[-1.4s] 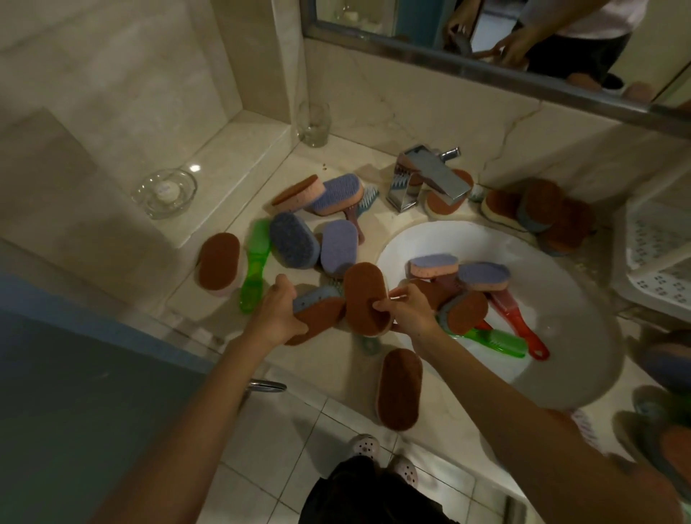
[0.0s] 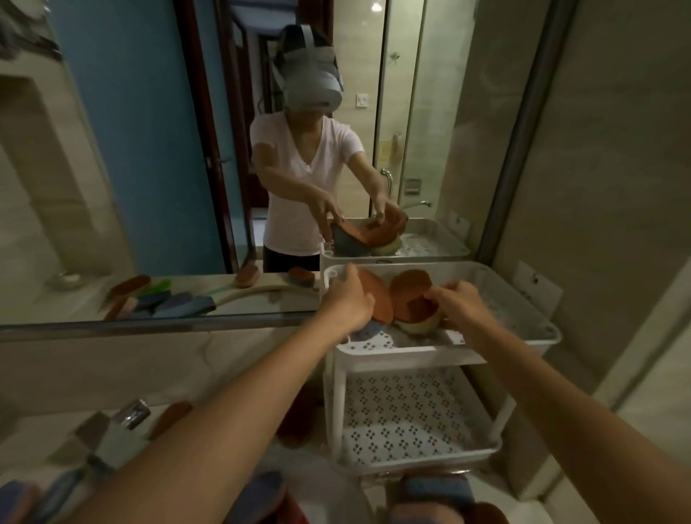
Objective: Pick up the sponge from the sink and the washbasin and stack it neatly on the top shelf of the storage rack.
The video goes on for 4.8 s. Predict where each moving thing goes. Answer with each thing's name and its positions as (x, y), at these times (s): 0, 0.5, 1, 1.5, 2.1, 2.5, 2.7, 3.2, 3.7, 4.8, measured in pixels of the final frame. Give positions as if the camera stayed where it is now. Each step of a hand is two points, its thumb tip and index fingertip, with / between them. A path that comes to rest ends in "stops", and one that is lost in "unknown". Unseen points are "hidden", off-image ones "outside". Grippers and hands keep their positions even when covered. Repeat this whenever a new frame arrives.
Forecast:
blue sponge with brown top: (370, 303) (370, 300) (360, 291) (362, 291) (355, 295) stops
cream sponge with brown top: (413, 300) (406, 299) (397, 293) stops
pink sponge with brown top: outside outside outside outside outside outside outside outside outside (363, 310)
blue sponge with brown top: outside outside outside outside outside outside outside outside outside (447, 326)
left hand: (366, 288)/(352, 265) (373, 323)/(368, 297) (366, 309)/(355, 278) (370, 312)/(356, 287) (310, 300)/(305, 290) outside outside outside outside (353, 285)/(334, 272)
right hand: (426, 288)/(431, 292) (408, 318)/(407, 288) (395, 312)/(392, 279) (397, 317)/(394, 282) (371, 299)/(373, 262) outside outside outside outside (427, 314)/(476, 282)

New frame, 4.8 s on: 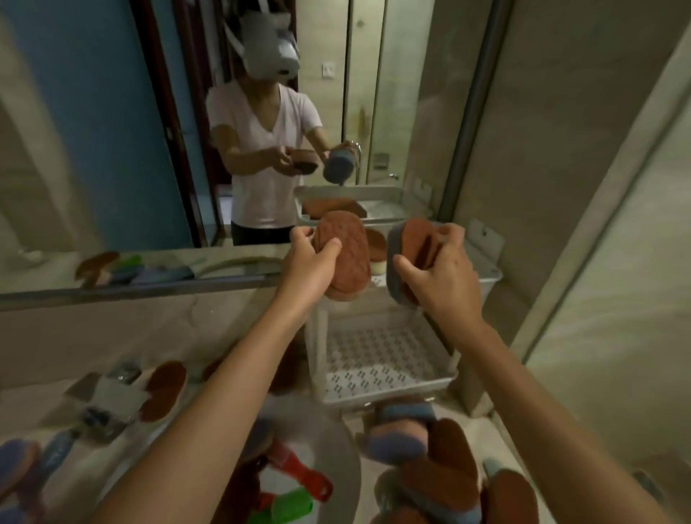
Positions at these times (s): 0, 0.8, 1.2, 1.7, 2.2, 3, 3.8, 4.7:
pink sponge with brown top: (342, 255) (352, 232) (400, 210) (433, 232) (431, 237) hidden (435, 240) (435, 240)
blue sponge with brown top: (411, 259) (401, 243) stops
pink sponge with purple and brown faces: (395, 441) (395, 441) (395, 441) (395, 441) (395, 441) (395, 441) (400, 440) (396, 344)
blue sponge with brown top: (437, 488) (437, 488) (437, 488) (437, 488) (437, 488) (437, 488) (428, 480) (452, 357)
left hand: (333, 232)/(316, 224) (344, 215)/(338, 218) (398, 199)/(380, 199) (417, 258)/(411, 233) (412, 259)/(405, 233) (412, 227)/(407, 216) (389, 462)/(386, 435) (393, 371)/(381, 335)
right hand: (395, 253)/(434, 226) (399, 229)/(401, 234) (404, 222)/(408, 204) (425, 221)/(428, 211) (426, 247)/(424, 227) (428, 257)/(431, 222) (434, 507)/(449, 467) (455, 390)/(474, 341)

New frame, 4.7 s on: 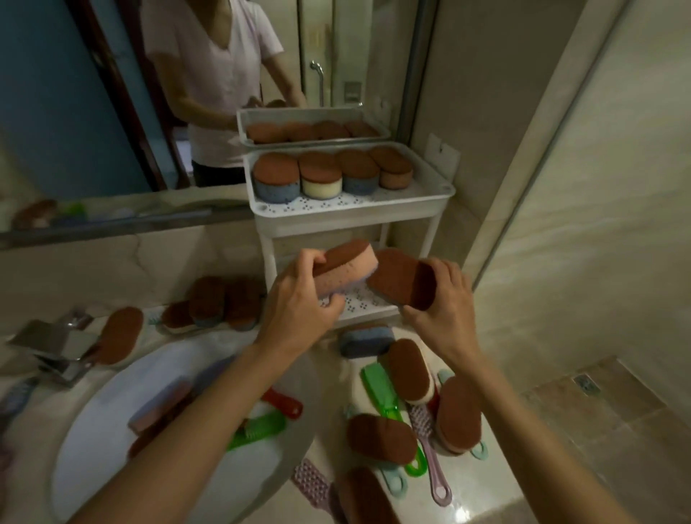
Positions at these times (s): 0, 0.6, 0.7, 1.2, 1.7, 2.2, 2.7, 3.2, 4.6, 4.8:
pink sponge with purple and brown faces: (343, 268) (325, 180) (325, 183) (335, 193) (329, 193) (316, 196) stops
blue sponge with brown top: (403, 278) (382, 168) (382, 169) (384, 187) (380, 187) (391, 187) stops
blue sponge with brown top: (365, 499) (365, 499) (365, 499) (365, 499) (365, 499) (365, 499) (365, 499) (374, 515) (268, 135) (276, 145)
blue sponge with brown top: (381, 439) (381, 439) (381, 439) (381, 439) (381, 439) (381, 439) (381, 439) (369, 438) (327, 126) (320, 132)
left hand: (337, 292)/(323, 257) (311, 193)/(309, 165) (316, 194)/(309, 167) (330, 180)/(321, 189) (334, 189)/(321, 195) (321, 189)/(323, 183) (326, 395)/(328, 388) (364, 500)/(346, 460) (251, 102)/(251, 123) (265, 114)/(266, 134)
right hand: (402, 308)/(422, 259) (402, 190)/(391, 144) (408, 184)/(386, 145) (389, 194)/(378, 185) (383, 196)/(370, 185) (374, 216)/(362, 197) (376, 446)/(369, 399) (383, 465)/(385, 409) (318, 125)/(347, 133) (303, 127)/(336, 134)

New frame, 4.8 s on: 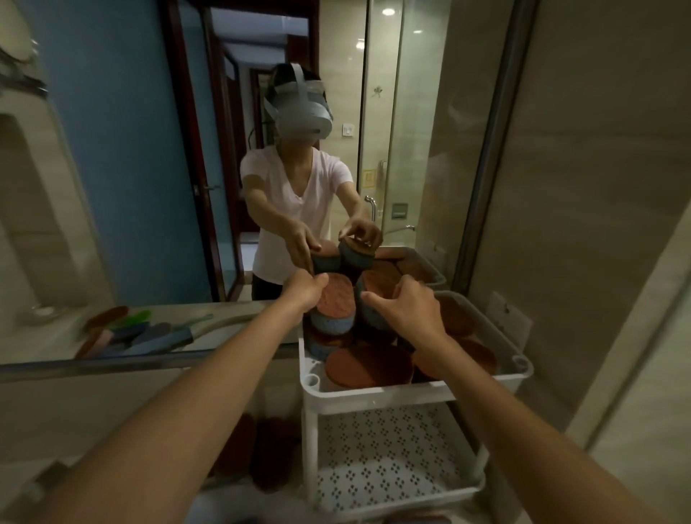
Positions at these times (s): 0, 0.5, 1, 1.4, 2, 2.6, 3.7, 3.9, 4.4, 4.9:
blue sponge with brown top: (378, 297) (370, 310) (370, 310) (375, 320) stops
blue sponge with brown top: outside outside outside outside outside outside (360, 279) (362, 279) (367, 286) (420, 267)
cream sponge with brown top: outside outside outside outside outside outside (430, 286) (411, 286) (406, 293) (416, 312)
left hand: (325, 272)/(323, 286) (336, 292)/(320, 281) (340, 297)/(338, 284) (335, 287)/(327, 251) outside outside/(420, 507) (345, 299)/(345, 255) (340, 291)/(346, 262) (345, 299)/(350, 270) (397, 270)/(418, 234)
right hand: (361, 290)/(393, 293) (373, 302)/(376, 286) (369, 308)/(367, 294) (395, 318)/(398, 297) outside outside (419, 295)/(437, 257) (402, 292)/(412, 264) (395, 291)/(387, 297) (424, 276)/(436, 261)

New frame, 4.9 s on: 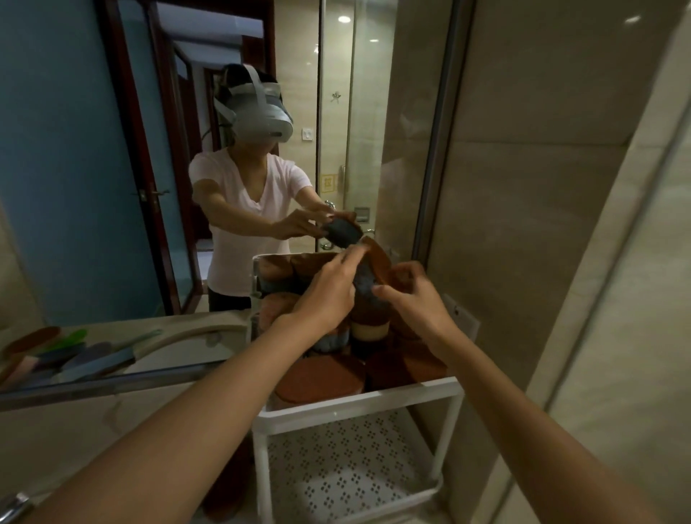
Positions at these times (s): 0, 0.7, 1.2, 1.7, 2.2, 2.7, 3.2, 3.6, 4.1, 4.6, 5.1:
blue sponge with brown top: (373, 272) (399, 299) stops
pink sponge with brown top: outside outside outside outside outside outside outside outside outside (364, 331) (403, 343)
blue sponge with brown top: outside outside outside outside outside outside outside outside outside (274, 341) (330, 352)
left hand: (347, 277)/(368, 239) (365, 309)/(362, 290) (365, 297)/(359, 279) (390, 441)/(385, 453) outside outside outside outside outside (263, 392)/(240, 294) (324, 374)/(324, 311)
right hand: (373, 283)/(385, 266) (394, 312)/(388, 290) (398, 321)/(390, 287) (417, 489)/(406, 461) outside outside outside outside outside (358, 383)/(376, 337) (402, 355)/(405, 332)

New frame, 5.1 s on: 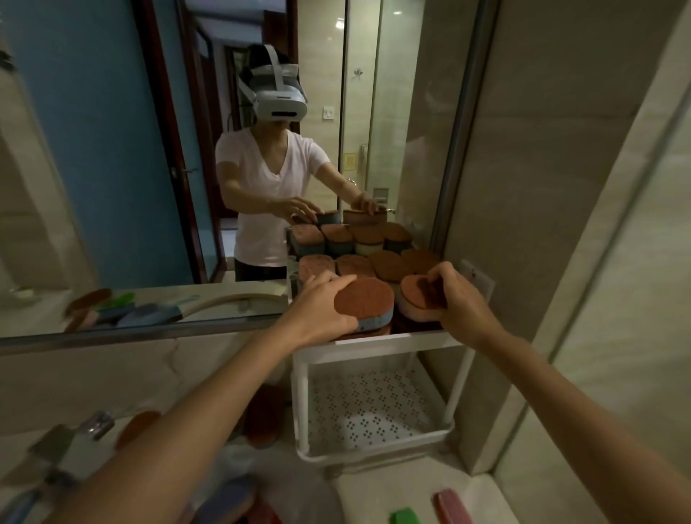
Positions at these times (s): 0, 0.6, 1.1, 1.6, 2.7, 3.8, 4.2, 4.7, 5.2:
blue sponge with brown top: (362, 303) (355, 308) (357, 309) (349, 309) stops
pink sponge with brown top: outside outside outside outside outside (124, 498) (222, 345) (292, 241) (320, 254)
pink sponge with purple top: outside outside outside outside outside (206, 480) (287, 342) (362, 237) (362, 250)
left hand: (358, 316)/(357, 266) (356, 331)/(340, 277) (358, 326)/(354, 284) (303, 310)/(299, 286) outside outside/(87, 512) (216, 374)/(200, 338) (285, 231)/(263, 232) (312, 237)/(305, 249)
right hand: (424, 306)/(427, 285) (435, 306)/(410, 279) (432, 311)/(413, 279) (356, 341)/(352, 318) outside outside/(211, 490) (250, 382)/(285, 344) (355, 233)/(377, 232) (369, 239)/(366, 256)

